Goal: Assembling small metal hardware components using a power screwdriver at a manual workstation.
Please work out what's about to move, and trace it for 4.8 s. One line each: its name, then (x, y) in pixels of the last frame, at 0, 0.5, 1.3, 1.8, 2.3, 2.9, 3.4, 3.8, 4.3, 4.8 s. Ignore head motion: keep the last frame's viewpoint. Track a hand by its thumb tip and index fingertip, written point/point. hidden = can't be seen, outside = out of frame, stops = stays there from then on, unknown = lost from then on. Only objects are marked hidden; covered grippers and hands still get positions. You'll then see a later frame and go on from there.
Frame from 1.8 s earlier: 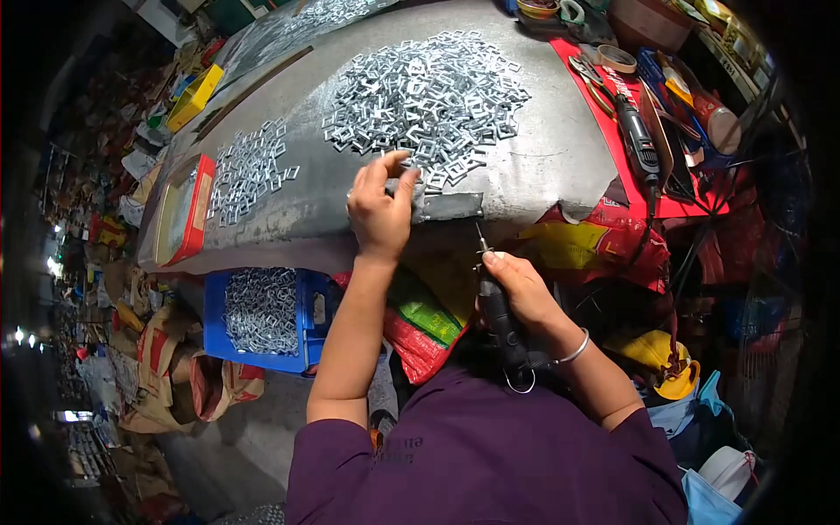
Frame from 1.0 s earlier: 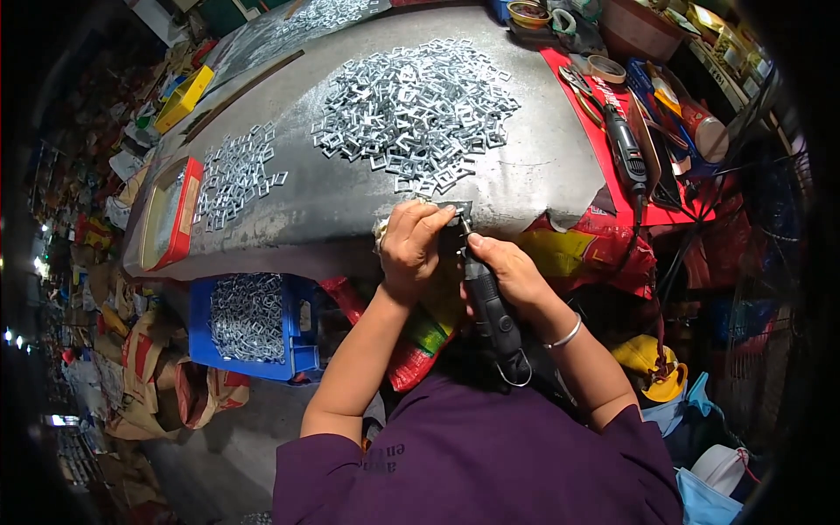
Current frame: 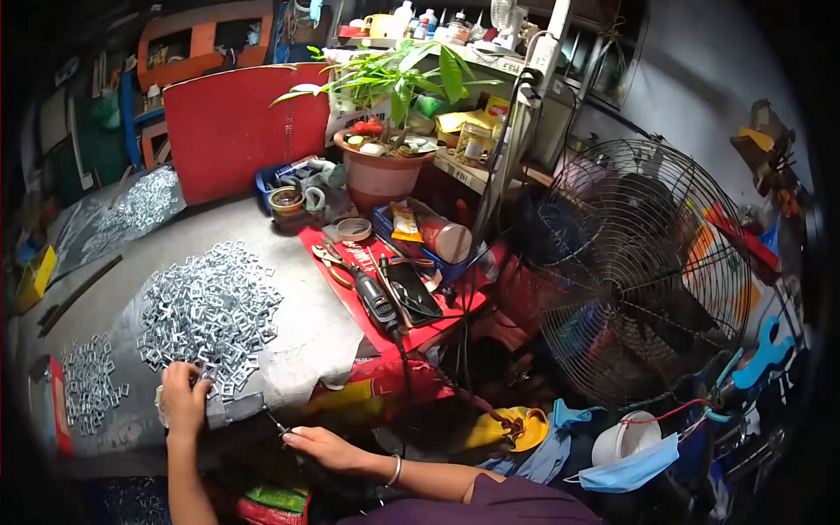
black rotary power tool: (310, 454) (296, 458) (309, 460) (297, 473) (306, 463) (324, 462) (314, 462) (302, 473) (327, 472) (322, 473)
square metal buckle: (203, 377) (222, 403) (252, 401) (251, 409) hidden hidden hidden hidden hidden hidden
square metal buckle: hidden (165, 389) (165, 389) (165, 389) (165, 389) (165, 389) (165, 389) (165, 389) (165, 389) (247, 402)
left hand: (199, 385)/(194, 378) (221, 408)/(217, 395) (249, 412)/(249, 401) (251, 423)/(248, 408) (162, 391)/(155, 385) (251, 414)/(250, 401) (252, 417)/(250, 401) (253, 415)/(251, 401) (166, 390)/(159, 379) (244, 410)/(240, 400)
right hand: (288, 437)/(291, 451) (277, 444)/(285, 456) (272, 414)/(277, 440) (262, 428)/(267, 445) (279, 444)/(290, 459) (293, 434)/(297, 449) (278, 416)/(282, 441) (267, 421)/(272, 446) (295, 440)/(303, 456) (290, 433)/(297, 451)

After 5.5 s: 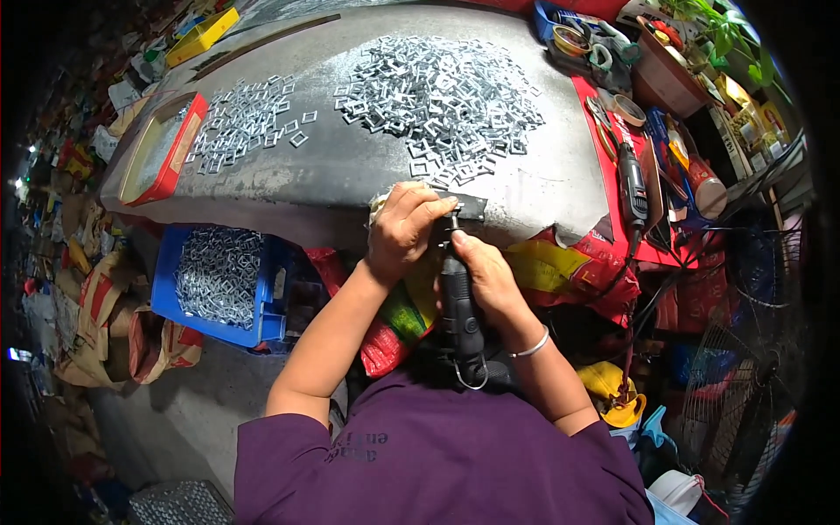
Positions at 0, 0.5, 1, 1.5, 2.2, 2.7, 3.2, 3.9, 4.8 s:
black rotary power tool: (461, 308) (475, 321) (480, 324) (468, 300) (457, 303) (465, 324) (471, 315) (458, 307) (470, 322)
square metal buckle: hidden hidden (435, 155) (456, 203) (455, 204) hidden hidden hidden hidden
left hand: (440, 218)/(453, 201) (391, 171)/(403, 158) (435, 169)/(435, 155) (442, 211)/(453, 199) (444, 216)/(456, 200) (400, 134)/(390, 131) (443, 205)/(455, 193) (438, 220)/(455, 202) (426, 179)/(426, 166)
right hand: (461, 233)/(447, 264) (466, 263)/(460, 279) (473, 268)/(465, 285) (466, 231)/(450, 260) (458, 228)/(445, 258) (454, 271)/(450, 290) (471, 254)/(459, 274) (461, 231)/(445, 263) (462, 267)/(457, 284)

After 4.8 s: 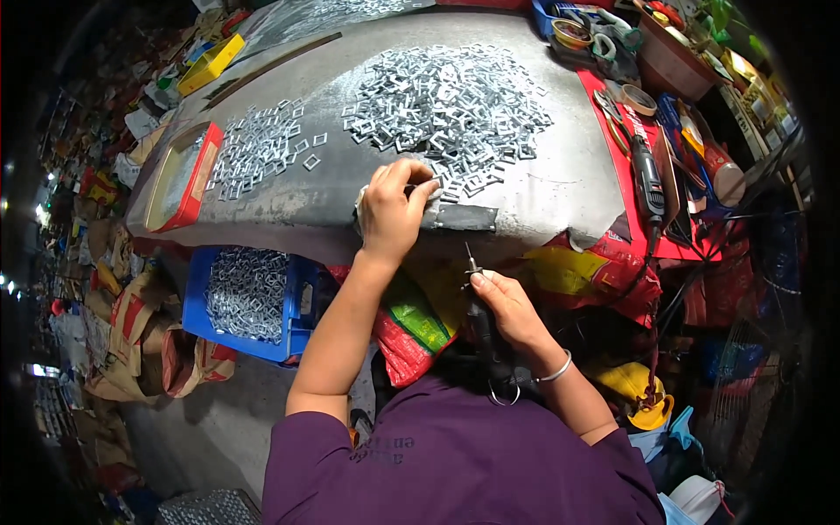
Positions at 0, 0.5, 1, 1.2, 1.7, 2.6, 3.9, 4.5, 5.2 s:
black rotary power tool: (487, 332) (485, 312) (471, 314) (480, 323) (487, 337) (481, 314) (482, 321) (477, 316) (492, 334)
square metal buckle: (432, 181) (467, 218) (466, 219) (459, 215) hidden hidden hidden hidden hidden
square metal buckle: hidden hidden hidden hidden (448, 172) (467, 216) hidden hidden hidden
square metal buckle: hidden hidden hidden hidden hidden (392, 165) (465, 216) (469, 220) hidden
left hand: (434, 193)/(433, 181) (451, 229)/(464, 216) (449, 231)/(464, 216) (447, 225)/(460, 210) (448, 177)/(443, 171) (449, 231)/(462, 214) (454, 227)/(462, 215) (452, 231)/(464, 217) (340, 125)/(343, 113)
right hand: (477, 278)/(472, 295) (480, 243)/(467, 272) (467, 245)/(458, 274) (473, 256)/(469, 279) (471, 286)/(469, 301) (475, 242)/(461, 272) (478, 259)/(466, 285) (474, 245)/(460, 274) (481, 282)/(478, 299)

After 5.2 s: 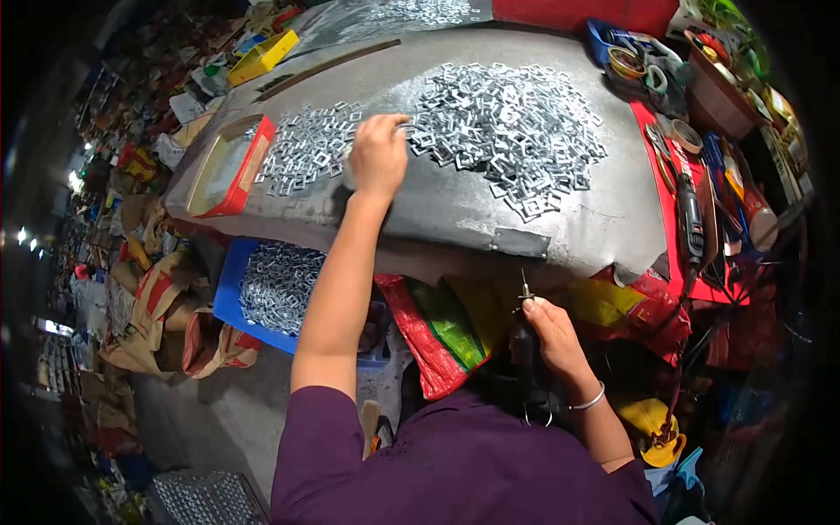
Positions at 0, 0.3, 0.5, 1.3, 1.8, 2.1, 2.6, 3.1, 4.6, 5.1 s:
black rotary power tool: (530, 357) (524, 359) (527, 356) (526, 334) (518, 336) (526, 349) (525, 352) (521, 335) (524, 354) (525, 336)
square metal buckle: hidden hidden (469, 190) (521, 240) (524, 239) (499, 229) hidden hidden hidden hidden
square metal buckle: hidden hidden hidden hidden hidden hidden (435, 159) (518, 236) hidden hidden
square metal buckle: hidden hidden hidden hidden hidden hidden hidden (447, 180) (449, 184) (526, 242)
left hand: (402, 133)/(405, 122) (447, 166)/(445, 160) (466, 170)/(468, 159) (504, 249)/(519, 236) (505, 250)/(522, 236) (491, 234)/(503, 221) (443, 173)/(438, 162) (505, 246)/(518, 235) (453, 189)/(453, 177) (507, 249)/(522, 239)
right hand: (526, 305)/(521, 321) (516, 313)/(512, 324) (522, 312)/(519, 325) (530, 266)/(514, 294) (522, 267)/(508, 293) (527, 289)/(517, 310) (526, 299)/(519, 318) (527, 264)/(509, 292) (523, 300)/(515, 318) (531, 268)/(515, 294)

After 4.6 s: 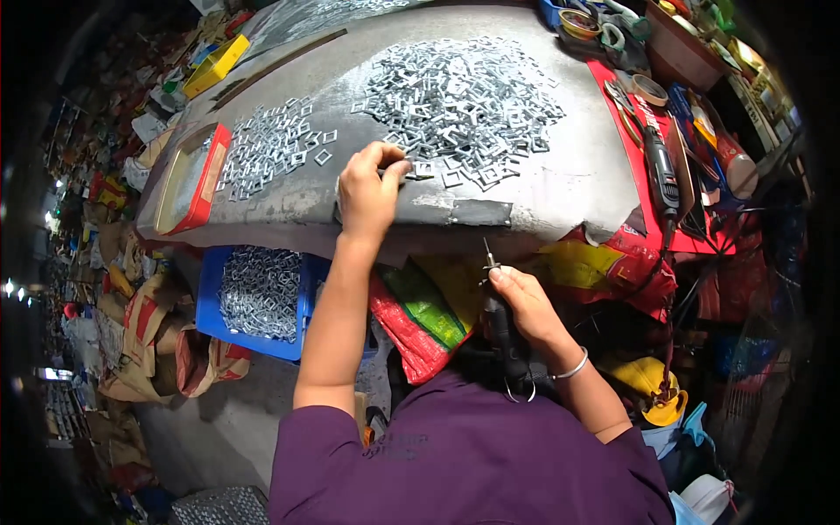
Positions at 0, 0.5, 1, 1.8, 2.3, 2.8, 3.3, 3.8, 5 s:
black rotary power tool: (504, 328) (502, 309) (491, 312) (497, 327) (500, 312) (489, 311) (505, 332) (509, 325) (488, 311)
square metal buckle: (404, 164) (488, 212) (489, 213) hidden hidden hidden hidden hidden hidden
square metal buckle: hidden hidden hidden (407, 147) (486, 211) (485, 210) hidden hidden hidden
left hand: (411, 168)/(409, 157) (472, 222)/(485, 210) (472, 224)/(485, 211) (407, 155)/(402, 149) (471, 223)/(483, 209) (466, 221)/(480, 205) (337, 152)/(333, 142) (474, 208)/(479, 199) (473, 224)/(486, 209)
right hand: (495, 273)/(490, 292) (499, 239)/(486, 267) (488, 241)/(479, 269) (489, 277)/(486, 294) (496, 239)/(483, 268) (485, 238)/(474, 266) (493, 273)/(492, 296) (502, 269)/(493, 291) (490, 237)/(475, 266)

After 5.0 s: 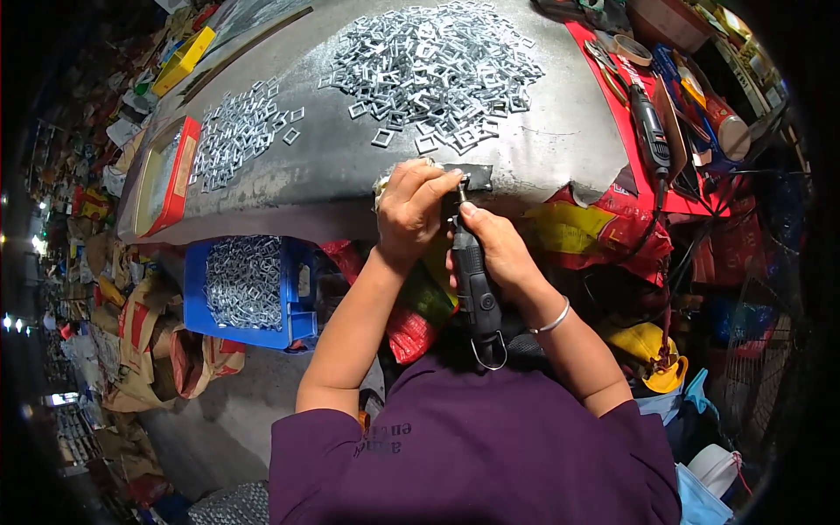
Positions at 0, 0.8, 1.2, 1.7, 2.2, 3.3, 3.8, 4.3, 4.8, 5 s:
black rotary power tool: (475, 282) (494, 295) (495, 301) (481, 284) (474, 283) (491, 289) (487, 284) (483, 290) (493, 298) (491, 287)
square metal buckle: hidden hidden (417, 109) (461, 177) (462, 178) hidden hidden hidden hidden hidden
square metal buckle: hidden hidden hidden (428, 144) (428, 144) (428, 144) (428, 144) (428, 144) (437, 147) (463, 176)
left hand: (451, 191)/(465, 175) (407, 142)/(396, 136) (417, 130)/(421, 114) (444, 186)/(457, 174) (446, 193)/(459, 176) (449, 185)/(455, 170) (445, 190)/(458, 175) (443, 187)/(454, 173) (437, 158)/(434, 148) (451, 182)/(459, 170)
right hand: (471, 204)/(457, 236) (480, 240)/(479, 263) (486, 238)/(482, 260) (473, 210)/(461, 240) (467, 207)/(456, 238) (484, 228)/(476, 254) (476, 204)/(463, 238) (475, 219)/(466, 248) (486, 237)/(479, 259) (486, 225)/(478, 252)

